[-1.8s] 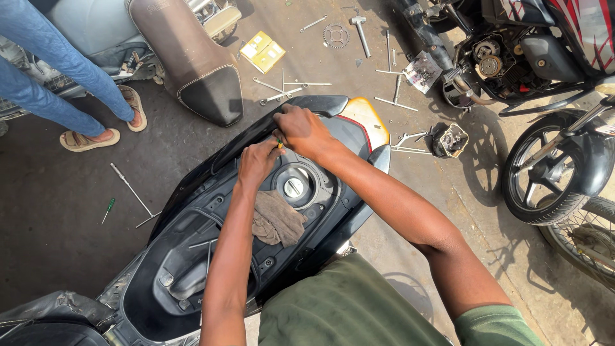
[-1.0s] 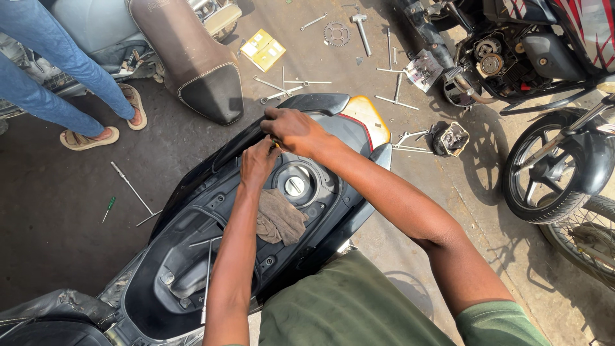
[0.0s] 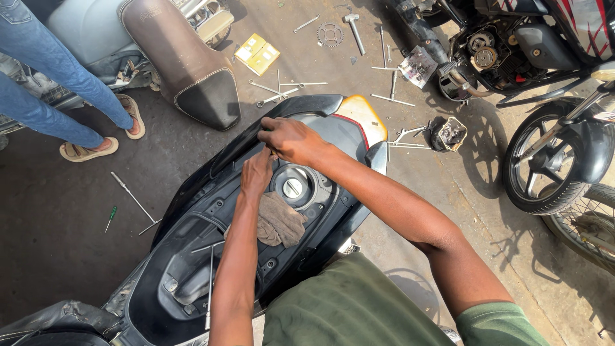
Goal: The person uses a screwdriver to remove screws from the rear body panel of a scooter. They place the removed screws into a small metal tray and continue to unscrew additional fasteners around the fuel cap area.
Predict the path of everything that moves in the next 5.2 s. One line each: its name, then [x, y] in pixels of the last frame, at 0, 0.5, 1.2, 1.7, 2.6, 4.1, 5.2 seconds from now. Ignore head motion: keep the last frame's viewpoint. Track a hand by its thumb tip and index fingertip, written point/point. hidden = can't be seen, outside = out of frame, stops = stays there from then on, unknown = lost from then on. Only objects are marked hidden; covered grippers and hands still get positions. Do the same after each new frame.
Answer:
left hand: [275, 151]/[274, 135] [274, 152]/[273, 136] [276, 153]/[274, 138] [274, 149]/[268, 141] [272, 149]/[267, 143] [271, 163]/[270, 160] [215, 234]/[212, 237]
right hand: [272, 156]/[268, 139] [271, 156]/[264, 139] [271, 158]/[267, 143] [261, 144]/[266, 122] [258, 151]/[246, 127] [473, 271]/[462, 266] [471, 257]/[457, 255]

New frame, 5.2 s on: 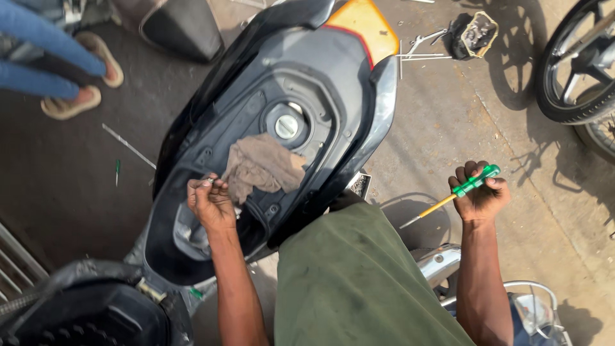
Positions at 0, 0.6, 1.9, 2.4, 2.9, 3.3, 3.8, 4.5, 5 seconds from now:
green-handled screwdriver with yellow shaft: [454, 196] [400, 177] [409, 185] [368, 133] [343, 135] [342, 136] [334, 140] [342, 136] [333, 151]
left hand: [209, 181]/[206, 184] [221, 228]/[216, 234] [320, 147]/[322, 141] [320, 144]/[318, 136] [338, 154]/[322, 137] stops
right hand: [492, 180]/[476, 179] [412, 155]/[405, 162] [405, 178]/[402, 182] [371, 140]/[386, 104] [354, 136]/[354, 104] [352, 138]/[355, 114] [347, 145]/[342, 122] [350, 130]/[356, 118] [341, 158]/[343, 148]

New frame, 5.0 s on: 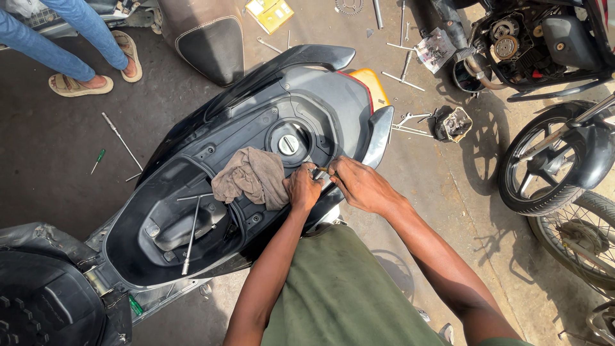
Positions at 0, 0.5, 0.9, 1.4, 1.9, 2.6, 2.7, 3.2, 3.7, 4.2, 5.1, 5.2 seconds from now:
green-handled screwdriver with yellow shaft: [327, 170] [332, 162] [333, 163] [332, 162] [291, 136] [250, 145] [252, 136] [325, 141] [340, 156] [340, 159] [328, 160] [314, 152]
brown cloth rag: [251, 177] [251, 177] [251, 177] [251, 177] [251, 177] [251, 177] [250, 178] [257, 161] [261, 159] [260, 159] [264, 164] [264, 164]
left hand: [325, 182]/[314, 166] [325, 182]/[313, 166] [324, 181]/[314, 165] [324, 181]/[313, 164] [325, 180]/[312, 165] [329, 185]/[318, 165] [324, 186]/[316, 166] [306, 162]/[306, 154] [289, 180]/[285, 161] [289, 180]/[285, 161] [341, 166]/[340, 142] [337, 160]/[327, 137]
right hand: [332, 178]/[336, 170] [345, 165]/[339, 151] [335, 165]/[339, 152] [343, 162]/[334, 147] [317, 174]/[320, 129] [273, 154]/[265, 142] [271, 151]/[263, 140] [318, 162]/[314, 158] [332, 166]/[329, 157] [329, 167]/[326, 159] [340, 165]/[332, 151] [359, 150]/[351, 135]

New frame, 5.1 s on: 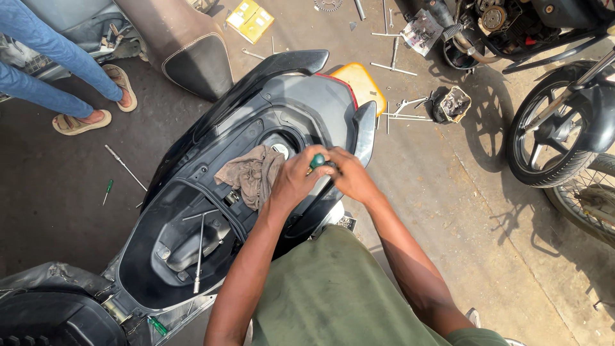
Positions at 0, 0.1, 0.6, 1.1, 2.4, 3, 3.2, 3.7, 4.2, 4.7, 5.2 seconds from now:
green-handled screwdriver with yellow shaft: [316, 162] [301, 157] hidden hidden [316, 176] [325, 178] [364, 162] [377, 215] [374, 222] [360, 225] [356, 227]
left hand: [329, 167]/[324, 144] [325, 161]/[312, 140] [305, 167]/[300, 166] [305, 170]/[303, 166] [244, 248]/[241, 248] [237, 241]/[236, 241] [231, 247]/[232, 240] [315, 190]/[303, 185] [312, 191]/[303, 187] [299, 173]/[288, 169] [299, 176]/[288, 175]
right hand: [330, 165]/[320, 153] [344, 148]/[335, 135] [305, 165]/[291, 142] [309, 172]/[292, 151] [302, 199]/[303, 197] [318, 185]/[306, 182] [354, 165]/[355, 159] [362, 215]/[366, 215] [361, 224]/[366, 224] [349, 228]/[354, 225] [346, 230]/[352, 228]

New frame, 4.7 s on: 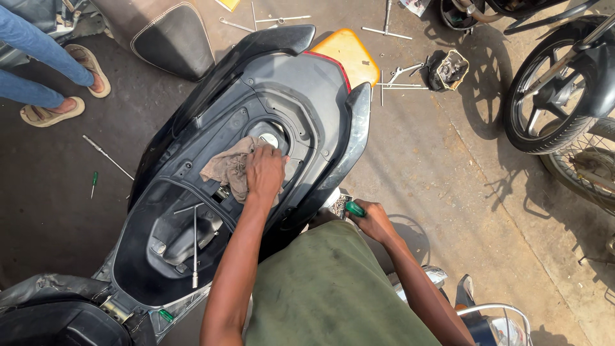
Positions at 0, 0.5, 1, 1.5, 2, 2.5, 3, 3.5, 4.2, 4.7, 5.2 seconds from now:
green-handled screwdriver with yellow shaft: [357, 210] [353, 211] [357, 210] [339, 212] [318, 232] [328, 235] [335, 236] [343, 199] [348, 206] stops
left hand: [291, 160]/[278, 156] [291, 163]/[279, 162] [256, 185]/[250, 180] [265, 259]/[232, 247] [272, 248]/[248, 246] [271, 246]/[246, 245] [272, 247]/[247, 245] [271, 247]/[247, 244] [293, 233]/[282, 218] [297, 232]/[294, 208] [298, 230]/[289, 217]
right hand: [346, 214]/[350, 210] [342, 215]/[349, 213] [347, 213]/[353, 211] [331, 221]/[336, 215] [314, 240]/[303, 221] [321, 245]/[293, 218] [322, 247]/[302, 220] [329, 205]/[311, 179] [339, 209]/[317, 182] [343, 216]/[315, 186] [337, 213]/[316, 183]

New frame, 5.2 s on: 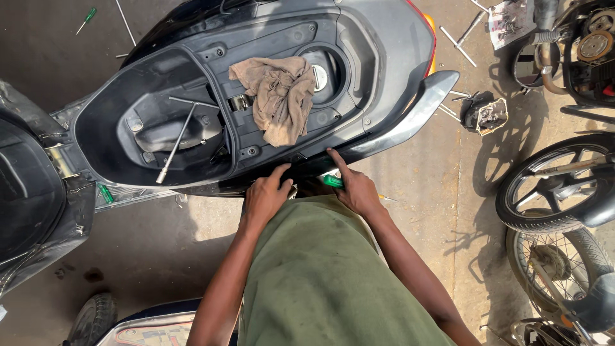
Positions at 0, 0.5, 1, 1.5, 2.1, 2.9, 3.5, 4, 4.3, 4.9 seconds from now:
green-handled screwdriver with yellow shaft: [346, 186] [345, 189] [339, 164] [287, 185] [240, 197] [224, 186] [242, 184] [244, 178] [253, 171] [352, 166]
left hand: [290, 182]/[287, 164] [254, 175]/[254, 171] [244, 183]/[252, 177] [267, 185]/[274, 171] [229, 192]/[237, 178] [212, 176]/[228, 163] [234, 168]/[251, 161] [231, 172]/[237, 167] [239, 169]/[239, 165] [320, 116]/[332, 113]
right hand: [334, 186]/[332, 147] [329, 187]/[336, 146] [329, 174]/[332, 166] [286, 193]/[276, 176] [239, 206]/[232, 190] [222, 191]/[217, 176] [249, 189]/[240, 166] [246, 183]/[244, 167] [240, 176]/[241, 165] [336, 163]/[345, 149]

